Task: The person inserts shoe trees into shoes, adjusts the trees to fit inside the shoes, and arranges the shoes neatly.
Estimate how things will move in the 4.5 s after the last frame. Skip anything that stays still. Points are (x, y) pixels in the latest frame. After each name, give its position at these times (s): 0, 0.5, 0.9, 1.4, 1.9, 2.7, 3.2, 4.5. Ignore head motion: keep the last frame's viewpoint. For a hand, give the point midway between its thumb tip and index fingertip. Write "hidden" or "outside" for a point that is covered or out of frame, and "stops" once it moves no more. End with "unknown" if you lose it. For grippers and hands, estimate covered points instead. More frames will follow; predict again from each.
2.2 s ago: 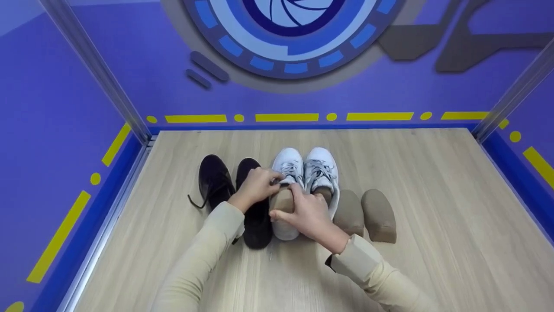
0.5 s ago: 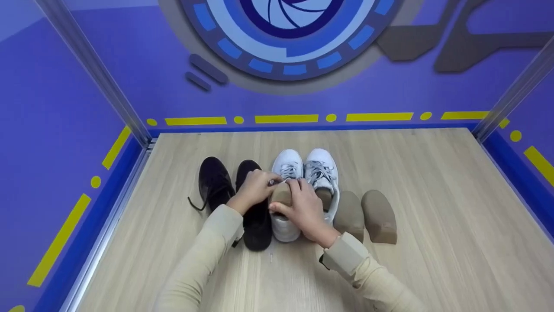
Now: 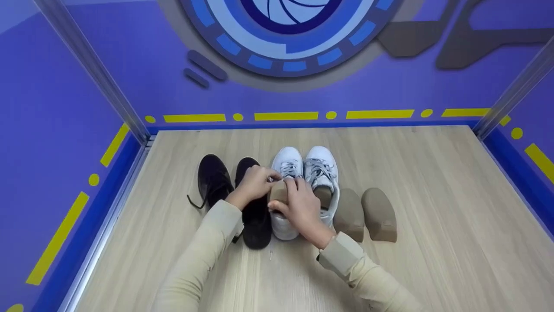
right hand: (280, 197) (281, 195) (290, 193) (293, 194) (288, 196) (286, 196) (288, 193) (294, 189)

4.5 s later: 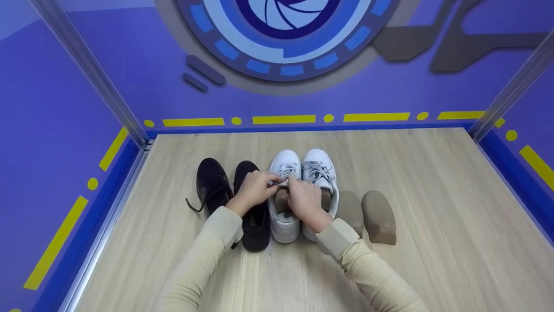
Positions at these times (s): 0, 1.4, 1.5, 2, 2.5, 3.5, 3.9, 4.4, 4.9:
left hand: (284, 186) (279, 189) (276, 188) (268, 189) (262, 190) (255, 189) stops
right hand: (292, 192) (299, 193) (300, 194) (313, 197) (334, 200) (374, 219) (380, 225) stops

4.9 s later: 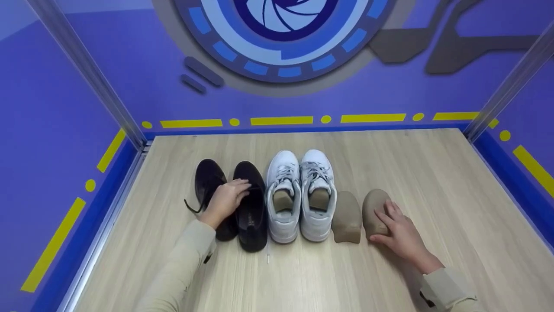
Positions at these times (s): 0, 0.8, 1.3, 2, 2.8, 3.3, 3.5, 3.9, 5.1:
tan shoe tree: (377, 214) (378, 201) (362, 193) (334, 188) (300, 195) (281, 202) (275, 206) (266, 212) (249, 214)
right hand: (375, 226) (377, 213) (363, 205) (337, 201) (305, 208) (289, 213) (282, 216) (272, 219) (251, 219)

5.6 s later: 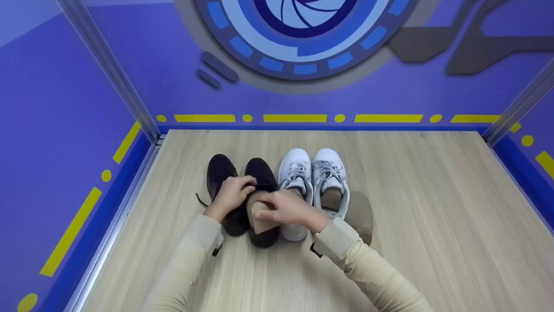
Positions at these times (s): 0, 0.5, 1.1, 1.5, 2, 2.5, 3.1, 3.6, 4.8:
tan shoe tree: (262, 212) (258, 210) (257, 204) (257, 204) (257, 204) (257, 203) (257, 203) (259, 203) (261, 200)
right hand: (259, 213) (257, 206) (258, 197) (259, 198) (260, 199) (266, 199) (270, 199) (272, 198) (296, 195)

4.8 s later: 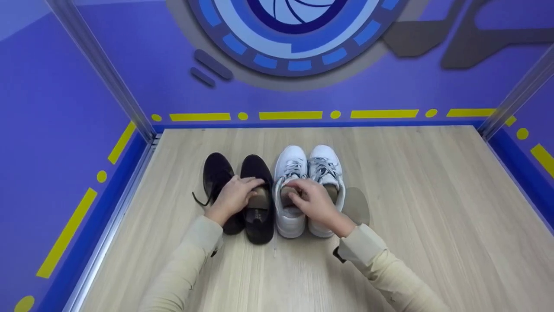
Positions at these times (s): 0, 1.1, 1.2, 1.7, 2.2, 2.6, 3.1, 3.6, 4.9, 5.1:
tan shoe tree: (356, 206) (356, 206) (356, 206) (356, 206) (356, 206) (353, 214) (356, 213) (360, 203) (335, 176) (326, 177)
left hand: (264, 190) (255, 188) (255, 188) (253, 183) (240, 183) unknown
right hand: (292, 193) (337, 203) (340, 203) (349, 212) (353, 221) (352, 225) (355, 223) (360, 213) (339, 189) (331, 191)

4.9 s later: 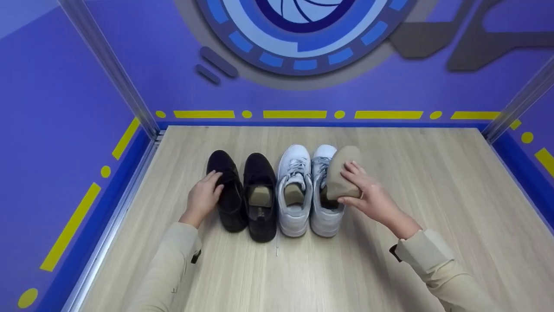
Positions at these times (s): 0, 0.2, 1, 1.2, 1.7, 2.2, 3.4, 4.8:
tan shoe tree: (344, 174) (335, 175) (307, 184) (300, 186) (288, 188) (274, 191) (239, 206) (223, 205)
right hand: (343, 189) (335, 190) (307, 200) (301, 202) (290, 205) (276, 207) (241, 219) (221, 206)

